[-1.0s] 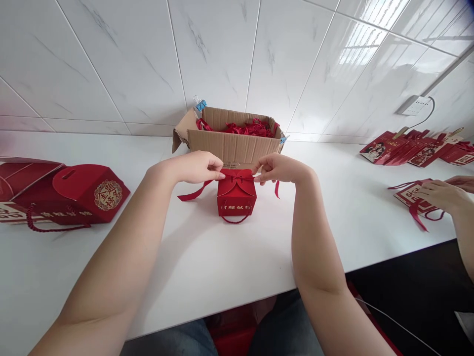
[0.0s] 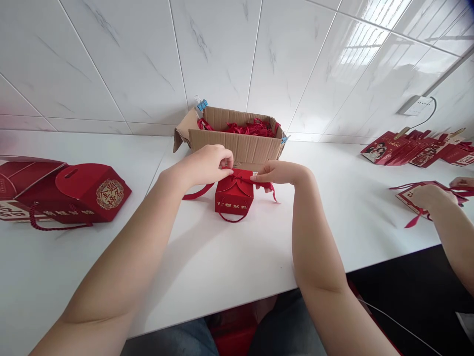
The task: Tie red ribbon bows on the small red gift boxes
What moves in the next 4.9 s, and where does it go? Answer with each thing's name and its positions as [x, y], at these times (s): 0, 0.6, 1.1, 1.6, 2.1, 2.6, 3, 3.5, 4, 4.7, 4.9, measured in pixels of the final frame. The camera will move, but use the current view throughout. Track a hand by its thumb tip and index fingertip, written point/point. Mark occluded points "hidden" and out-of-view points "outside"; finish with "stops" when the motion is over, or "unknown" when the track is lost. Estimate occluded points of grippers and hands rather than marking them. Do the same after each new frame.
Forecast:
red satin ribbon: [241, 175] [245, 177] [245, 182] [246, 181] [246, 177] [245, 170] [245, 164] [243, 170] stops
left hand: [230, 174]/[228, 173] [236, 180]/[238, 180] [235, 182]/[236, 183] [235, 185]/[234, 187] [240, 188]/[235, 189] [247, 175]/[236, 175] [239, 163]/[232, 165] [242, 165]/[237, 170] [237, 172]/[238, 167] [240, 170]/[240, 171] [242, 171]/[241, 171]
right hand: [250, 184]/[261, 190] [254, 190]/[260, 183] [257, 192]/[254, 191] [257, 187]/[254, 190] [255, 171]/[256, 178] [253, 174]/[244, 170] [249, 171]/[250, 172] [242, 176]/[239, 171] [240, 176]/[238, 178] [241, 175]/[236, 173] [239, 177]/[236, 175]

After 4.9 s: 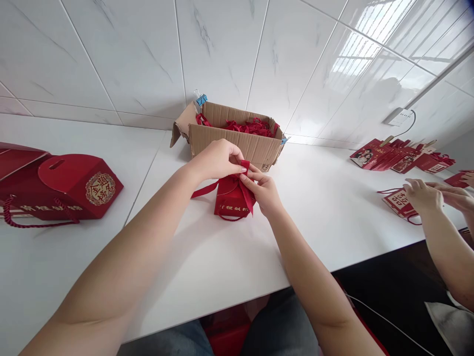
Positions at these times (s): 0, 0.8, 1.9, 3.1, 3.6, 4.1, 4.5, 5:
red satin ribbon: [244, 171] [243, 176] [240, 180] [243, 180] [238, 179] [245, 176] stops
left hand: [245, 170]/[243, 170] [233, 184]/[227, 184] [228, 187]/[226, 185] [247, 169]/[255, 171] [244, 161]/[228, 168] [250, 172]/[238, 176] [244, 174]/[242, 173] [245, 177]/[246, 173]
right hand: [241, 175]/[237, 173] [240, 177]/[238, 177] [240, 182]/[236, 181] [242, 180]/[239, 187] [240, 179]/[239, 186] [244, 176]/[242, 183] [245, 175]/[250, 174] [246, 174]/[245, 176]

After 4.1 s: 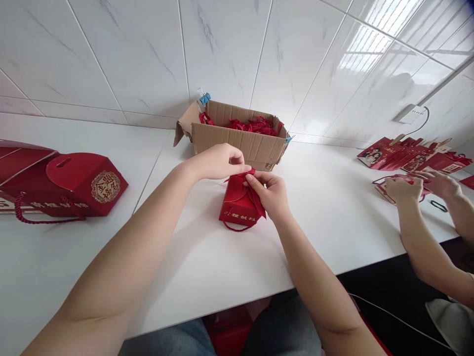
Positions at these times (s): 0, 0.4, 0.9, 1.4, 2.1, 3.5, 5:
left hand: [253, 171]/[241, 175] [246, 173]/[245, 172] [248, 176]/[249, 172] [248, 175]/[252, 165] [250, 173]/[263, 158] [242, 180]/[241, 180] [239, 179]/[242, 179]
right hand: [247, 175]/[245, 182] [248, 174]/[252, 173] [249, 173]/[248, 175] [249, 178]/[248, 174] [252, 175]/[247, 183] [255, 177]/[253, 166] [247, 174]/[250, 183]

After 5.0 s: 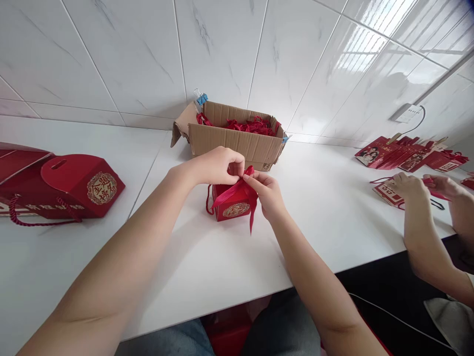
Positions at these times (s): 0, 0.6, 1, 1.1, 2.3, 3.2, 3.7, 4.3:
left hand: [236, 179]/[239, 179] [236, 185]/[235, 183] [239, 178]/[237, 179] [240, 177]/[241, 177] [238, 179]/[235, 179] [245, 176]/[235, 178] [244, 162]/[239, 169] [242, 176]/[237, 176]

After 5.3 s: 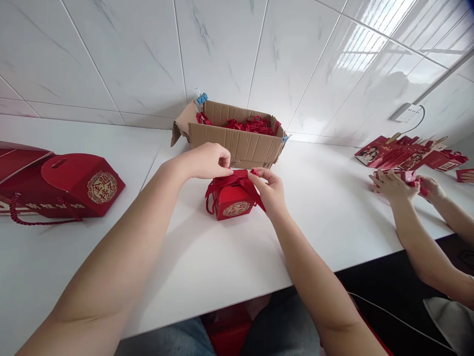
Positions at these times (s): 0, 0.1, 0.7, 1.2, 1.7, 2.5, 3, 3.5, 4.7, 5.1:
left hand: [232, 174]/[223, 174] [231, 175]/[222, 173] [230, 173]/[220, 172] [232, 169]/[224, 169] [233, 170]/[225, 170] [229, 188]/[226, 183] [226, 193]/[227, 201] [215, 197]/[214, 202] [240, 181]/[238, 180] [240, 182]/[241, 179]

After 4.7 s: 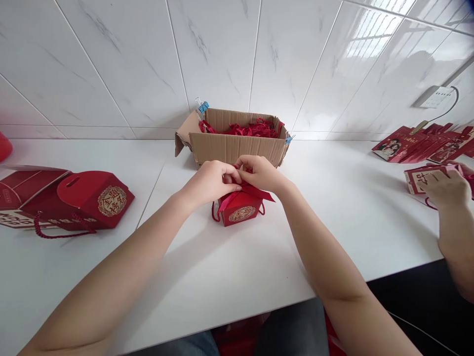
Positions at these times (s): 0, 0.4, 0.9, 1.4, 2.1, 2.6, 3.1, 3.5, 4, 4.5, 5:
red satin ribbon: [244, 188] [246, 187] [242, 187] [246, 187] [244, 185] [240, 185] [241, 183] [242, 183] [242, 181] [240, 179] [236, 181]
left hand: [242, 189]/[239, 187] [241, 190]/[243, 186] [241, 189]/[241, 189] [244, 189]/[242, 186] [246, 188]/[244, 170] [243, 171]/[239, 177] [236, 171]/[237, 178] [235, 167]/[235, 172] [234, 164]/[233, 172] [238, 165]/[237, 172] [233, 168]/[234, 174]
right hand: [238, 173]/[237, 175] [257, 196]/[272, 193] [241, 217]/[262, 220] [258, 187]/[254, 174] [264, 188]/[245, 185] [261, 189]/[242, 188] [259, 192]/[240, 190] [263, 188]/[245, 181] [257, 186]/[253, 170] [255, 181]/[247, 182] [250, 188]/[241, 193]

